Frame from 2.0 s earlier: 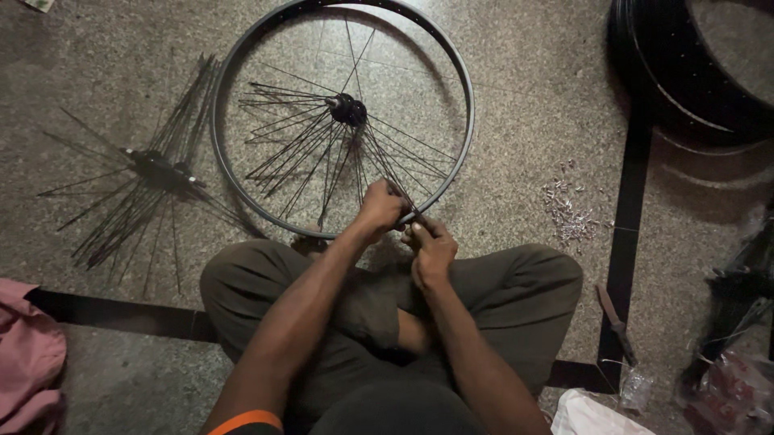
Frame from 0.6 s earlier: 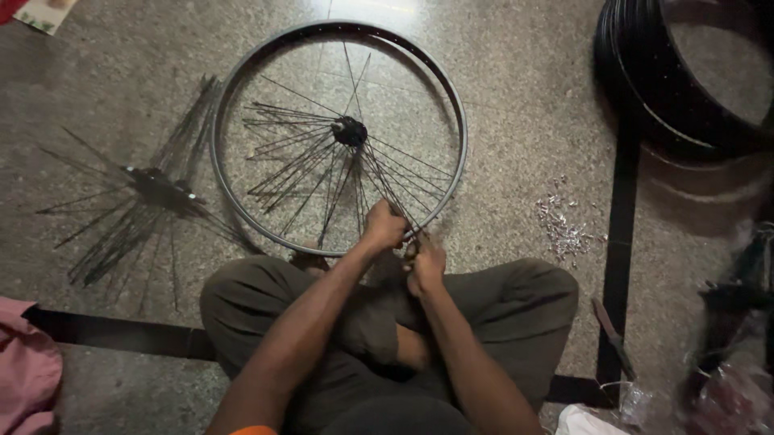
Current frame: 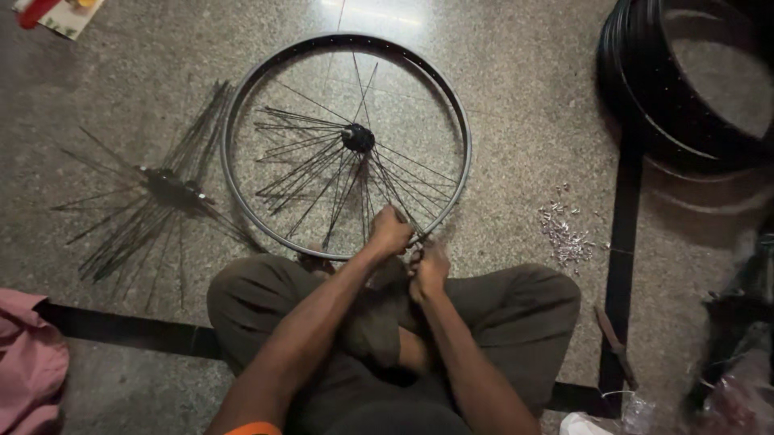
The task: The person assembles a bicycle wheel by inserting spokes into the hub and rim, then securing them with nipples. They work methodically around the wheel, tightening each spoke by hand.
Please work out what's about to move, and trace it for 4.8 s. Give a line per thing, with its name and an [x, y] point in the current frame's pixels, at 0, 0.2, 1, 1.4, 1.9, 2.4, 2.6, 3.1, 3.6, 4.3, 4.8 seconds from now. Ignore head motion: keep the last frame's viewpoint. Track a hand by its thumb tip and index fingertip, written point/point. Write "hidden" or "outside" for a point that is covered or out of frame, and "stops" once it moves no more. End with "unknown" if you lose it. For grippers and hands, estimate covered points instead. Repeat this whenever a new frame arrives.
black hub with spokes: [357, 138] [356, 136] [352, 142] [338, 136] [342, 131] [340, 132] [341, 136] [344, 139] [352, 139] [360, 144] [351, 132]
left hand: [410, 225]/[401, 222] [408, 228]/[400, 224] [370, 197]/[373, 195] [359, 179]/[371, 185] [358, 172]/[369, 182] [356, 174]/[368, 182] [354, 177]/[367, 184] [376, 173]/[384, 168] [374, 176]/[378, 188] [407, 236]/[399, 238] [408, 219]/[402, 226]
right hand: [428, 243]/[425, 243] [425, 248]/[424, 240] [375, 191]/[379, 193] [360, 131]/[350, 134] [356, 144]/[350, 166] [357, 140]/[344, 165] [366, 160]/[377, 175] [397, 212]/[407, 236] [439, 185]/[432, 211] [454, 231]/[448, 225] [449, 229]/[447, 223]

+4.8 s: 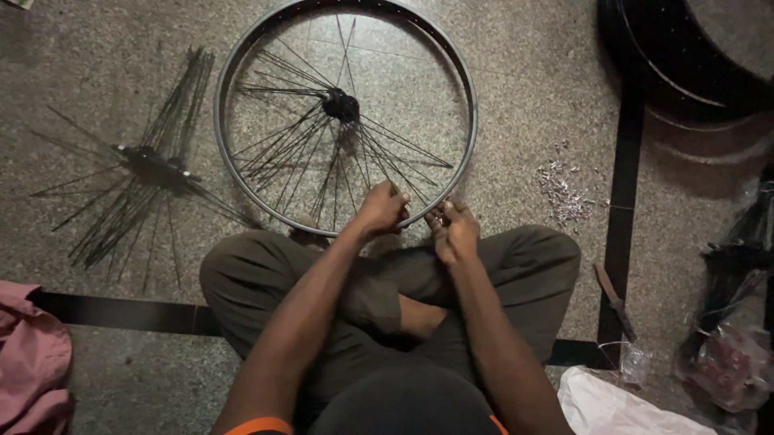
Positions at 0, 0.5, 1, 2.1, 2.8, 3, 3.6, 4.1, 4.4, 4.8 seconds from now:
black bicycle wheel rim: [347, 116] [339, 115] [337, 115] [332, 108] [323, 106] [321, 106] [322, 111] stops
left hand: [407, 195]/[400, 202] [397, 191]/[402, 173] [399, 193]/[397, 200] [401, 182]/[394, 185] [404, 181]/[392, 189] [403, 182]/[392, 187] [405, 186]/[393, 191] [403, 188]/[389, 191] [403, 189]/[387, 193] [390, 191]/[386, 193]
right hand: [448, 203]/[447, 197] [440, 200]/[438, 200] [439, 197]/[438, 197] [430, 206]/[429, 205] [405, 212]/[409, 208] [410, 203]/[404, 206] [408, 212]/[410, 200] [411, 209]/[407, 209] [413, 206]/[409, 210] [404, 214]/[407, 207]

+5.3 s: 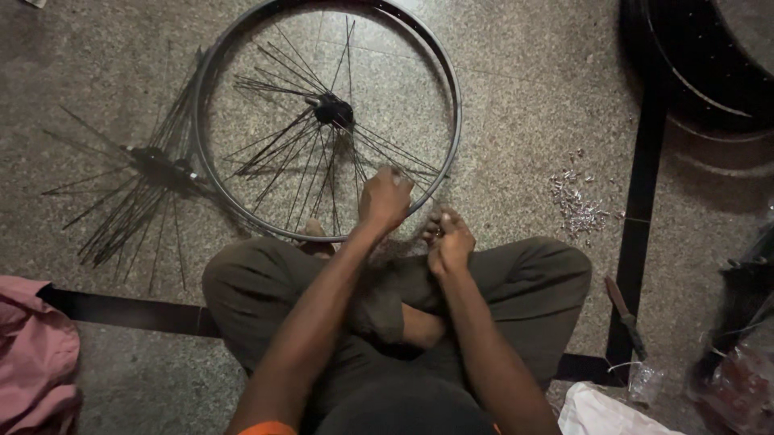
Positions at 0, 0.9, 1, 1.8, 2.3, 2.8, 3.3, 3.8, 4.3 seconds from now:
black bicycle wheel rim: [328, 117] [340, 125] [342, 124] [333, 125] [333, 124] [330, 111] [350, 109] stops
left hand: [405, 179]/[397, 178] [404, 206]/[403, 209] [406, 209]/[404, 212] [395, 209]/[393, 212] [396, 212]/[392, 215] [396, 201]/[394, 204] [407, 202]/[398, 199] [415, 200]/[399, 197] [413, 199]/[394, 193]
right hand: [446, 215]/[442, 211] [452, 207]/[447, 204] [449, 205]/[445, 201] [438, 202]/[436, 200] [440, 200]/[438, 199] [411, 220]/[410, 215] [424, 222]/[423, 217] [424, 222]/[423, 218] [427, 212]/[423, 217]

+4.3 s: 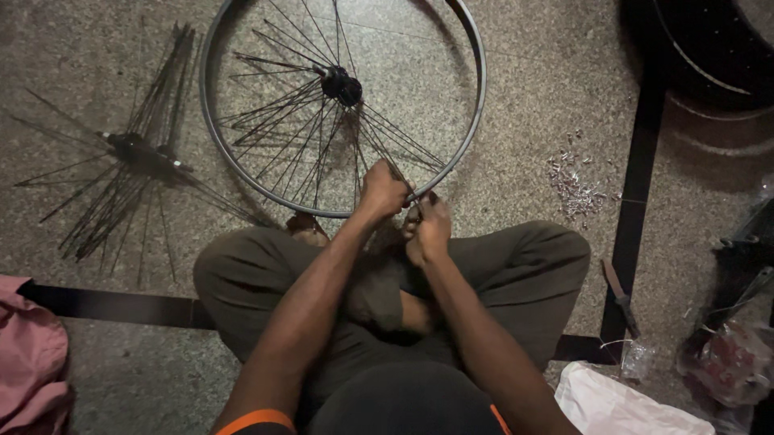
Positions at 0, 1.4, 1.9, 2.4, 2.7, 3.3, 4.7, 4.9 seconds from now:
black bicycle wheel rim: [343, 91] [344, 93] [345, 97] [327, 102] [327, 102] [327, 102] [339, 116] [343, 111]
black hub with spokes: [341, 86] [342, 88] [343, 89] [325, 86] [322, 92] [326, 92] [331, 105] [330, 101]
left hand: [411, 184]/[392, 178] [400, 186]/[393, 181] [396, 184]/[390, 179] [328, 157]/[318, 154] [344, 141]/[343, 145] [338, 133]/[337, 135] [406, 198]/[404, 202] [404, 190]/[400, 196]
right hand: [425, 198]/[421, 202] [425, 205]/[424, 204] [428, 201]/[420, 210] [384, 132]/[379, 131] [336, 72]/[343, 95] [360, 70]/[361, 79] [453, 207]/[451, 194] [458, 196]/[454, 193]

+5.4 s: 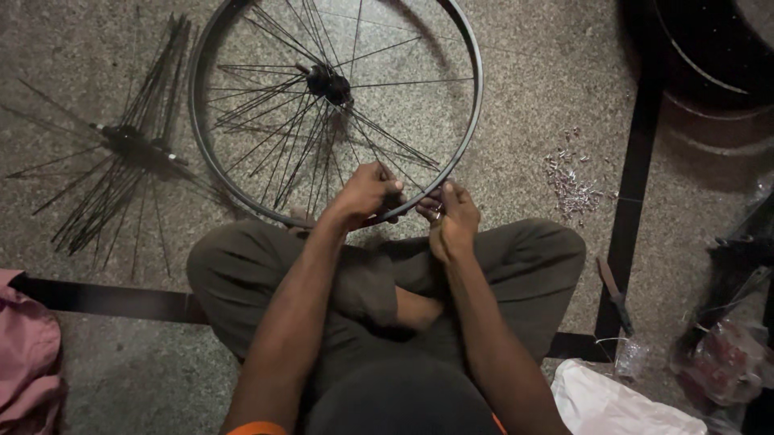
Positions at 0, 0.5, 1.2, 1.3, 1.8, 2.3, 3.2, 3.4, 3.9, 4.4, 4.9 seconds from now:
black bicycle wheel rim: [336, 99] [334, 92] [328, 84] [325, 83] [324, 83] [326, 85] [326, 82] [323, 85] [325, 87] [304, 89] [313, 96]
black hub with spokes: [328, 85] [326, 80] [320, 80] [317, 80] [316, 80] [318, 83] [319, 80] [317, 83] [318, 81] [300, 77] [303, 79]
left hand: [401, 182]/[395, 186] [400, 177]/[394, 178] [401, 171]/[398, 174] [401, 170]/[397, 173] [401, 169]/[395, 170] [401, 171]/[395, 174] [402, 172]/[395, 176] [400, 172]/[392, 175] [394, 177]/[391, 178] [352, 162]/[324, 144] [392, 178]/[381, 173]
right hand: [449, 188]/[444, 185] [444, 192]/[439, 194] [411, 199]/[412, 193] [412, 198]/[413, 192] [409, 198]/[411, 191] [420, 192]/[417, 190] [417, 189]/[412, 186] [416, 192]/[412, 188] [409, 200]/[414, 189] [427, 195]/[424, 190] [413, 198]/[414, 193]

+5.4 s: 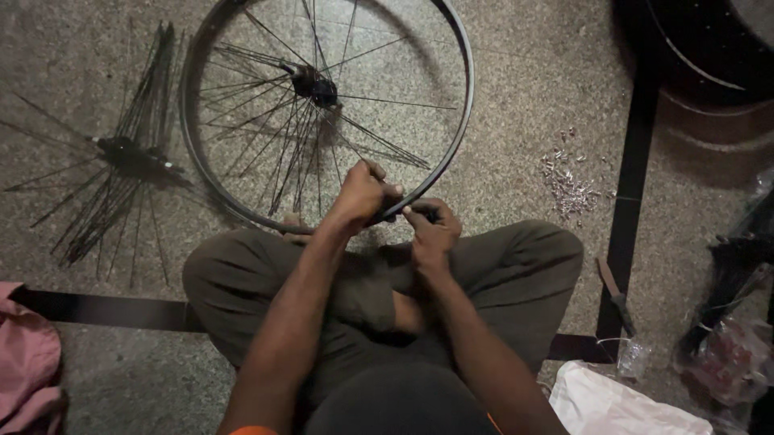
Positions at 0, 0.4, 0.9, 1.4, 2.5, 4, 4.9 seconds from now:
black bicycle wheel rim: [328, 99] [328, 100] [328, 99] [328, 97] [330, 99] [332, 108] [333, 117]
black hub with spokes: [314, 86] [316, 88] [316, 87] [315, 86] [315, 89] [325, 92] [316, 106]
left hand: [400, 186]/[384, 175] [407, 179]/[392, 171] [404, 180]/[390, 173] [402, 188]/[390, 193] [404, 192]/[397, 201] [405, 197]/[387, 208] [365, 230]/[355, 228]
right hand: [407, 210]/[415, 208] [407, 208]/[414, 209] [412, 204]/[421, 200] [408, 204]/[420, 200] [414, 206]/[418, 200] [474, 181]/[471, 178] [455, 185]/[460, 182]

